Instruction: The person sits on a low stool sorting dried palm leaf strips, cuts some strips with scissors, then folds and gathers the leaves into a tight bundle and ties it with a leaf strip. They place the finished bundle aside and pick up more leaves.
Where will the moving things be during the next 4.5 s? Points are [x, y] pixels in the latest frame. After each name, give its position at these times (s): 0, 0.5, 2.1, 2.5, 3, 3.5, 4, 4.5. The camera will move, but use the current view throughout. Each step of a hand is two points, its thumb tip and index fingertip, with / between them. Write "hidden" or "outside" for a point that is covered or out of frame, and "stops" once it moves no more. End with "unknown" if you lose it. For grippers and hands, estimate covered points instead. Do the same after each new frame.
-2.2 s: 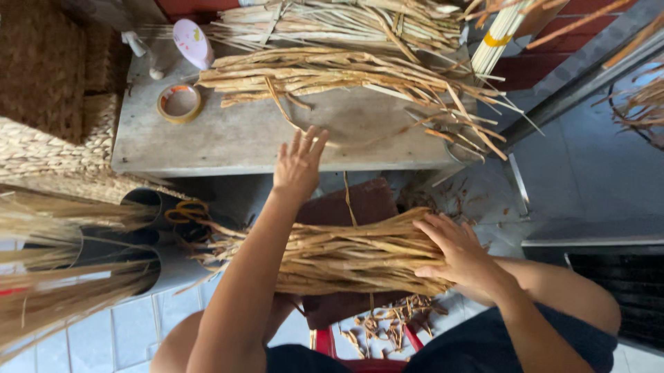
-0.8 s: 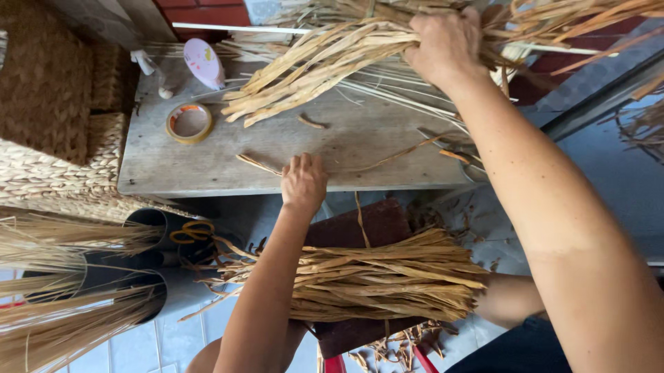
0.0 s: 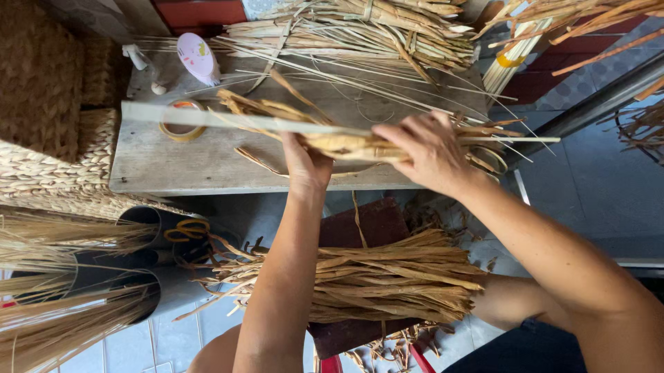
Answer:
small bunch of dried leaf strips: [358, 143] [348, 153] [156, 286] [226, 260] [227, 274] outside outside outside
long flat white stick: [348, 132] [295, 124] hidden [353, 94] [353, 94] [353, 94] hidden hidden
left hand: [279, 122]/[307, 111] [301, 115]/[307, 118] [47, 230]/[70, 214] [239, 251]/[233, 212] [256, 312]/[222, 224] outside/[220, 311] outside outside
right hand: [386, 161]/[376, 132] [387, 147]/[380, 142] unknown

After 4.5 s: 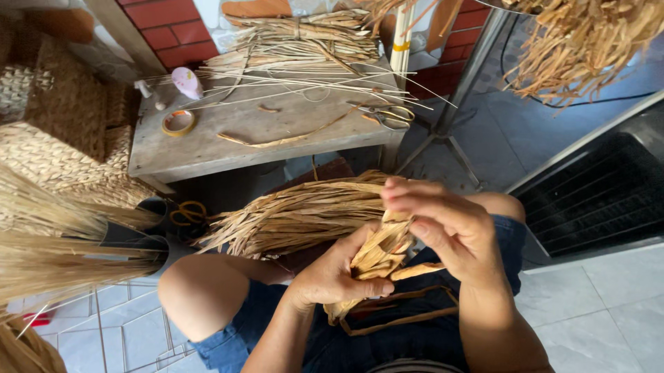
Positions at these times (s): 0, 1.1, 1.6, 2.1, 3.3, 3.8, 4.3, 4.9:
small bunch of dried leaf strips: [376, 254] [368, 248] [370, 248] [367, 246] [359, 249] [359, 242] [393, 249] [282, 190]
left hand: [390, 292]/[397, 231] [393, 266]/[390, 221] [395, 263]/[385, 209] [393, 256]/[386, 209] [382, 255]/[381, 224] [384, 250]/[367, 192] [409, 269]/[374, 192] [215, 198]/[224, 174]
right hand: [410, 224]/[395, 204] [386, 234]/[396, 221] [394, 227]/[381, 185] [383, 225]/[384, 210] [397, 231]/[378, 179] [373, 245]/[368, 185] [385, 235]/[390, 226] [428, 172]/[430, 175]

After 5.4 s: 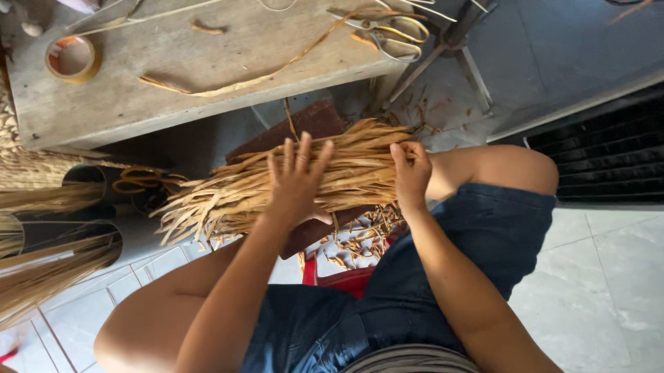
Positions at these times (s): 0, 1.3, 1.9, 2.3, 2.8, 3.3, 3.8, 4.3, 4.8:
narrow dried leaf tying strip: [290, 122] [291, 122] [300, 124] [303, 142] [314, 158] [311, 156] [303, 159] [314, 162] [308, 169]
left hand: [327, 221]/[324, 146] [302, 135]/[283, 137] [302, 134]/[298, 130] [310, 142]/[308, 142] [312, 157]/[313, 152] [319, 165]/[315, 157] [313, 161]/[311, 154] [329, 179]/[313, 159] [324, 172]/[317, 167]
right hand: [393, 145]/[397, 147] [341, 236]/[334, 228] [327, 231]/[322, 223] [325, 200]/[322, 196] [319, 158]/[326, 156] [314, 159]/[323, 151] [317, 170]/[312, 158] [324, 165]/[327, 167] [327, 166]/[327, 162]

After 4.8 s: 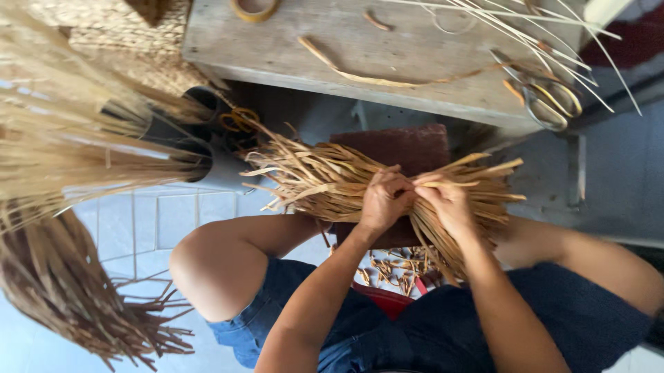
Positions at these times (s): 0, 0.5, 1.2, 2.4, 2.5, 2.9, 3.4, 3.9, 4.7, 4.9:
narrow dried leaf tying strip: [414, 186] [413, 189] [421, 185] [416, 201] [412, 200] [416, 189] [413, 193] [417, 186] [401, 193] [403, 192]
left hand: [414, 194]/[411, 186] [418, 186]/[414, 178] [419, 188]/[416, 182] [411, 194]/[412, 184] [407, 194]/[410, 181] [415, 194]/[406, 178] [406, 195]/[412, 187] [400, 186]/[406, 183] stops
right hand: [421, 189]/[422, 186] [419, 191]/[406, 166] [427, 181]/[427, 183] [421, 205]/[433, 207] [413, 204]/[420, 203] [416, 179]/[426, 175] [416, 198]/[423, 198] [417, 180]/[427, 174] [410, 189]/[411, 187] [410, 182]/[412, 181]

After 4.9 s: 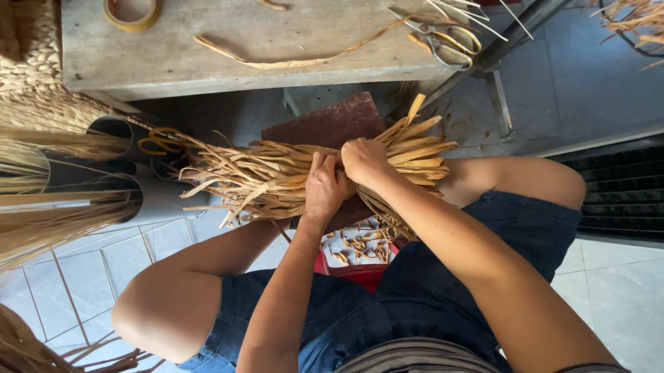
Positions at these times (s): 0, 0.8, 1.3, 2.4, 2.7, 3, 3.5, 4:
large bundle of dried leaf strips: [322, 176] [326, 181] [330, 177] [329, 255] [347, 315] [363, 364] [379, 352] [400, 318]
narrow dried leaf tying strip: [344, 169] [352, 162] [352, 182] hidden hidden hidden hidden hidden
left hand: [338, 169]/[340, 162] [347, 167]/[341, 164] [374, 153]/[346, 128] outside/[266, 185] outside/[293, 257] outside/[312, 293] outside/[292, 283] [373, 334]/[364, 247]
right hand: [349, 157]/[351, 156] [355, 158]/[358, 152] [364, 241]/[355, 241] [348, 262]/[334, 232] [383, 335]/[348, 277] outside/[373, 238] outside/[391, 243] [482, 296]/[421, 228]

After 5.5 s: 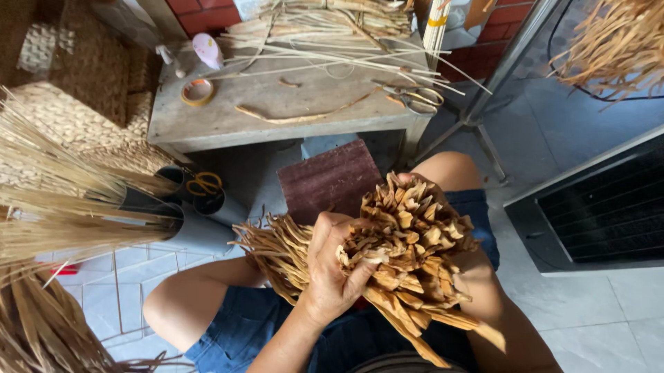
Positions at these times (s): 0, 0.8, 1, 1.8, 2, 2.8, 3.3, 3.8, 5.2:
large bundle of dried leaf strips: [379, 249] [370, 246] [371, 236] [326, 199] [365, 213] [386, 247] [385, 234] [346, 227] [343, 216]
long curved dried leaf strip: [306, 118] [306, 118] [306, 118] [306, 118] [306, 118] [306, 118] [306, 118] [306, 118] [311, 211]
left hand: [385, 254]/[368, 222] [392, 267]/[371, 222] [363, 286]/[320, 180] [345, 215]/[326, 192] [383, 264]/[326, 188] [402, 312]/[384, 173] [417, 251]/[391, 201] [374, 251]/[356, 197] [364, 243]/[338, 197]
right hand: [430, 252]/[404, 171] [417, 284]/[402, 176] [410, 246]/[391, 153] [364, 294]/[380, 213] [391, 256]/[386, 194] [410, 301]/[411, 161] [388, 248]/[389, 192] [334, 251]/[328, 193] [331, 189]/[318, 192]

